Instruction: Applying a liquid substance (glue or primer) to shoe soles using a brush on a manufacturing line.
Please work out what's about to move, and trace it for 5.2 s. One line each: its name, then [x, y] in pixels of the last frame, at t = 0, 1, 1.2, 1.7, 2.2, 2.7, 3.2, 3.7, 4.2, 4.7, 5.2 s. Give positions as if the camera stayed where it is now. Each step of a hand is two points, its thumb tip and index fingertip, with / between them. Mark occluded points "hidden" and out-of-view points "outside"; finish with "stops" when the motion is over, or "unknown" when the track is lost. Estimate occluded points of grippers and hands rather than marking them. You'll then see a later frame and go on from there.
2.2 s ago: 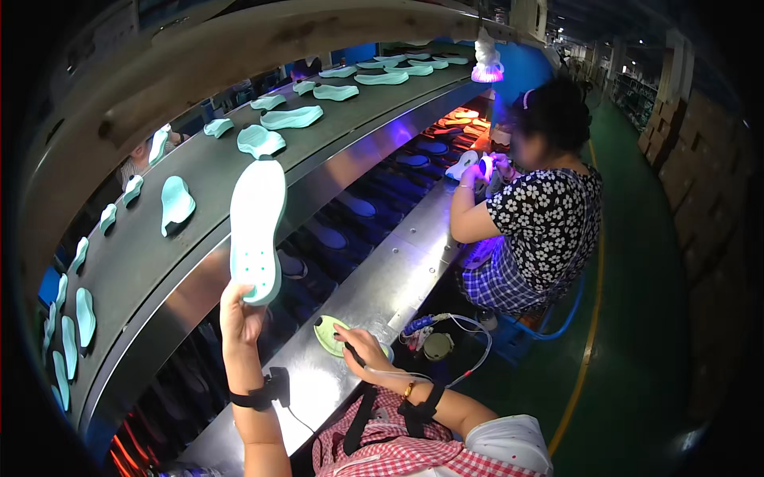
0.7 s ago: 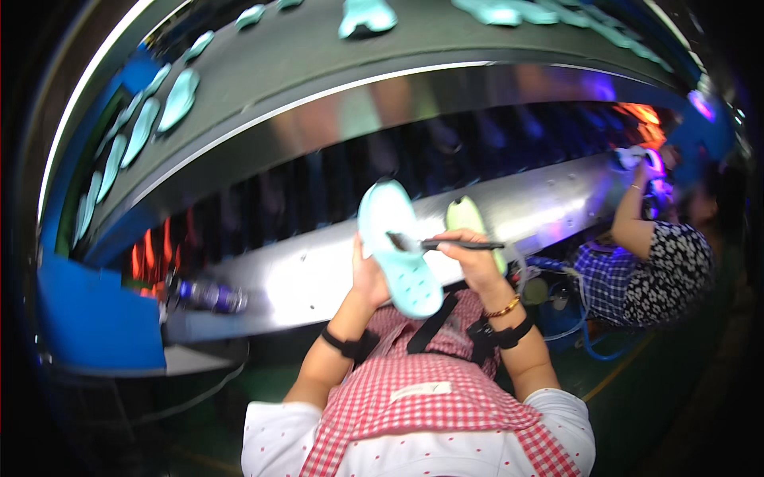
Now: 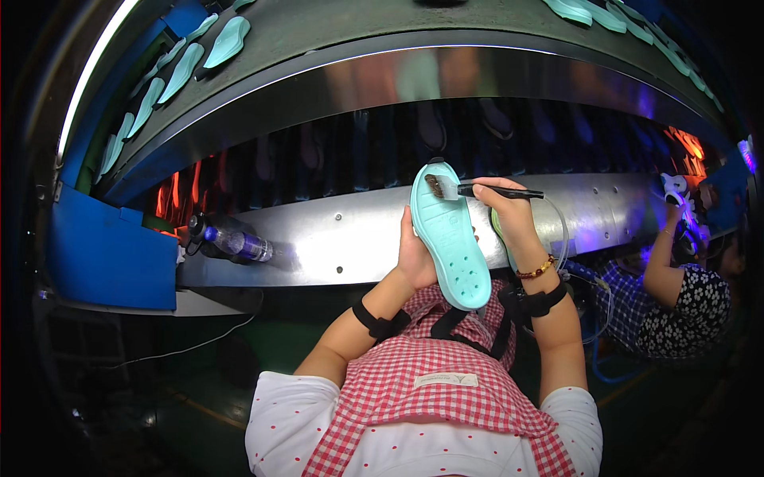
turquoise shoe sole with black toe tip: [450, 236] [432, 220] [409, 204] [385, 190] [435, 161] [488, 225] [463, 246] [419, 217] [410, 213] [412, 203] [397, 173]
black glue brush with feed tube: [487, 191] [487, 245] [498, 243] [508, 265] [492, 246] [506, 296] [516, 288] [523, 281] [492, 298] [506, 238] [518, 259]
left hand: [408, 207]/[465, 207] [376, 199]/[444, 189] [350, 194]/[428, 171] [313, 192]/[389, 148] [380, 198]/[435, 179] [432, 211]/[464, 227] [426, 221]/[451, 234] [357, 182]/[409, 177] [345, 184]/[416, 171] [327, 179]/[396, 151] [309, 151]/[396, 116]
right hand: [477, 190]/[474, 183] [476, 256]/[468, 239] [483, 256]/[477, 239] [497, 277]/[492, 260] [494, 251]/[483, 238] [504, 311]/[492, 295] [512, 299]/[503, 287] [515, 296]/[511, 276] [481, 301]/[473, 285] [498, 249]/[489, 228] [507, 273]/[495, 254]

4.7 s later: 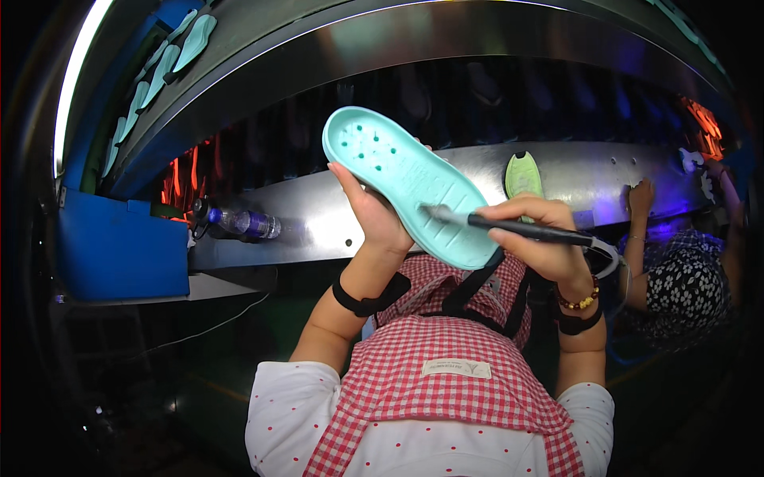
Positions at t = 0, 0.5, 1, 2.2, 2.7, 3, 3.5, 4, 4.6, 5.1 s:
turquoise shoe sole with black toe tip: [413, 188] [393, 164] [428, 146] [474, 139] [484, 213] [472, 204] [478, 181] outside outside outside
black glue brush with feed tube: [507, 227] [519, 249] [492, 257] [518, 265] [522, 278] [537, 254] [546, 206] [580, 214] [550, 210] [519, 188]
left hand: [325, 170]/[394, 135] [302, 147]/[390, 104] [380, 174]/[438, 152] [412, 140]/[457, 143] [456, 193]/[472, 202] [442, 191]/[461, 197] [447, 171]/[476, 177] outside [407, 260]/[408, 224] [415, 255]/[420, 219]
right hand: [499, 237]/[489, 216] [507, 263]/[496, 244] [480, 263]/[472, 244] [506, 278]/[500, 261] [528, 277]/[506, 277] [531, 262]/[514, 247] [526, 190]/[525, 178] [577, 205]/[571, 194] [557, 206]/[554, 205] [521, 180]/[513, 176]

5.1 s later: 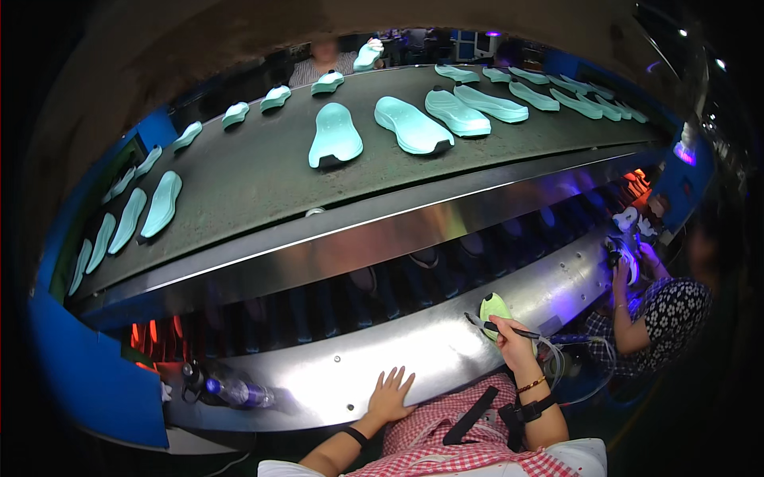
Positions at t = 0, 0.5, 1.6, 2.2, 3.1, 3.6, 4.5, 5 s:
black glue brush with feed tube: [501, 328] [502, 310] [529, 323] [520, 320] [530, 322] [524, 321] [512, 321] [525, 318]
right hand: [502, 321]/[494, 320] [496, 304]/[494, 309] [527, 320]/[523, 314] [518, 314]/[516, 318] [529, 318]/[527, 321] [522, 318]/[517, 317] [512, 318]/[504, 317] [528, 307]/[519, 309]

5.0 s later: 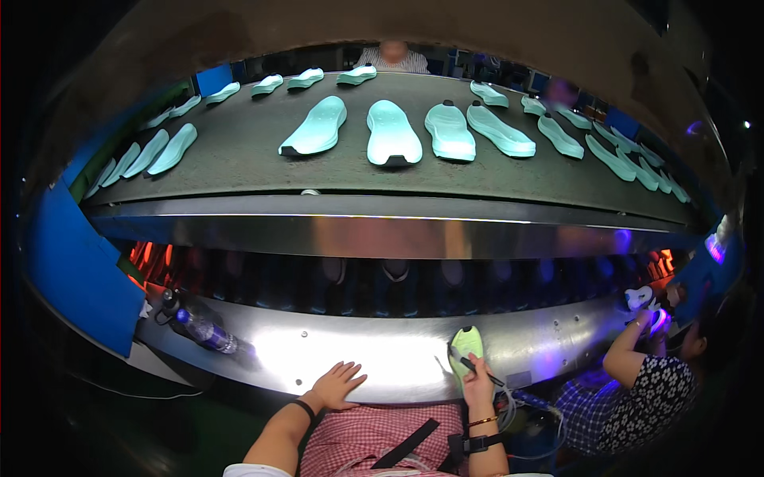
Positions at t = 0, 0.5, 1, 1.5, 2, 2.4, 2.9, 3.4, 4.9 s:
black glue brush with feed tube: [477, 370] [473, 370] [470, 381] [444, 389] [433, 396] [430, 399] [429, 398] [427, 397] [422, 399]
right hand: [484, 360]/[474, 359] [471, 362]/[471, 364] [460, 377]/[458, 376] [438, 391]/[429, 375] [427, 398]/[418, 381] [425, 398]/[416, 385] [423, 400]/[414, 388] [422, 401]/[413, 387] [416, 408]/[406, 394]

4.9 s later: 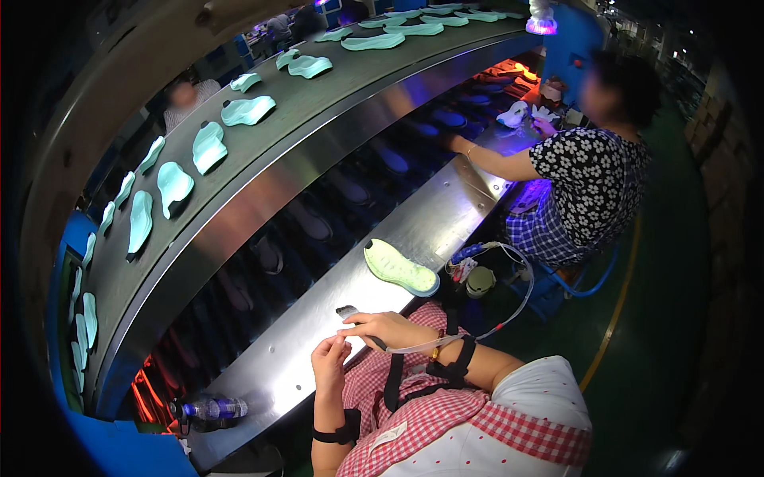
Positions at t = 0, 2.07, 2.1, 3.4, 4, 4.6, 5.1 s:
turquoise shoe sole with black toe tip: [174, 187] [174, 187] [174, 187] [174, 187] [174, 187] [174, 187] [158, 197]
black glue brush with feed tube: [363, 328] [362, 324] [362, 324] [361, 325] [378, 299] [423, 257] [408, 261]
left hand: [338, 338]/[343, 337] [341, 337]/[344, 339] [341, 337]/[344, 340] [342, 336]/[346, 336] [317, 317]/[320, 318] [185, 212]/[145, 224] [180, 209]/[148, 221]
right hand: [367, 339]/[347, 334] [369, 333]/[346, 328] [368, 332]/[346, 328] [366, 334]/[343, 330] [378, 309]/[370, 299] [433, 250]/[428, 252] [420, 256]/[415, 256]

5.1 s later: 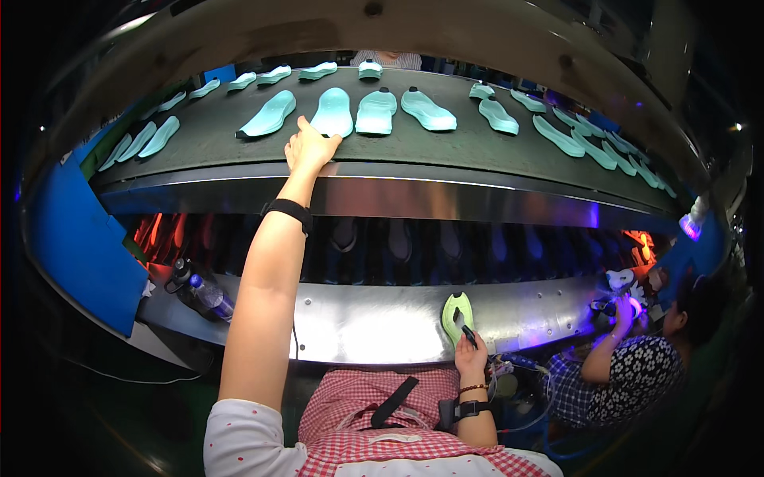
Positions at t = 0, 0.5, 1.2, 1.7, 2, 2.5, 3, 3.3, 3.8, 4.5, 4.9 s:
black glue brush with feed tube: [467, 332] [472, 336] [468, 339] [492, 350] [497, 348] [479, 347] [482, 355] [477, 358] [483, 363] [469, 340] [467, 331]
turquoise shoe sole with black toe tip: [376, 112] [376, 111] [431, 115] [414, 179] [400, 265] [344, 346] [353, 338] [356, 340] [356, 339] [343, 338] [396, 334]
turquoise shoe sole with black toe tip: [427, 111] [427, 111] [472, 125] [504, 142] stops
left hand: [338, 139]/[299, 120] [371, 140]/[367, 107] [437, 142]/[444, 126] [397, 172]/[391, 165] [371, 302]/[394, 290] [343, 349]/[350, 348] [348, 338]/[351, 341] [348, 340]/[351, 342] [348, 339]/[354, 341] [340, 337]/[344, 341] [391, 333]/[412, 329]
right hand: [479, 335]/[474, 332] [485, 342]/[480, 337] [482, 348]/[477, 342] [489, 349]/[489, 342] [493, 347]/[496, 338] [476, 346]/[476, 339] [483, 355]/[485, 347] [480, 359]/[482, 351] [485, 363]/[485, 357] [469, 339]/[468, 332] [470, 331]/[466, 322]

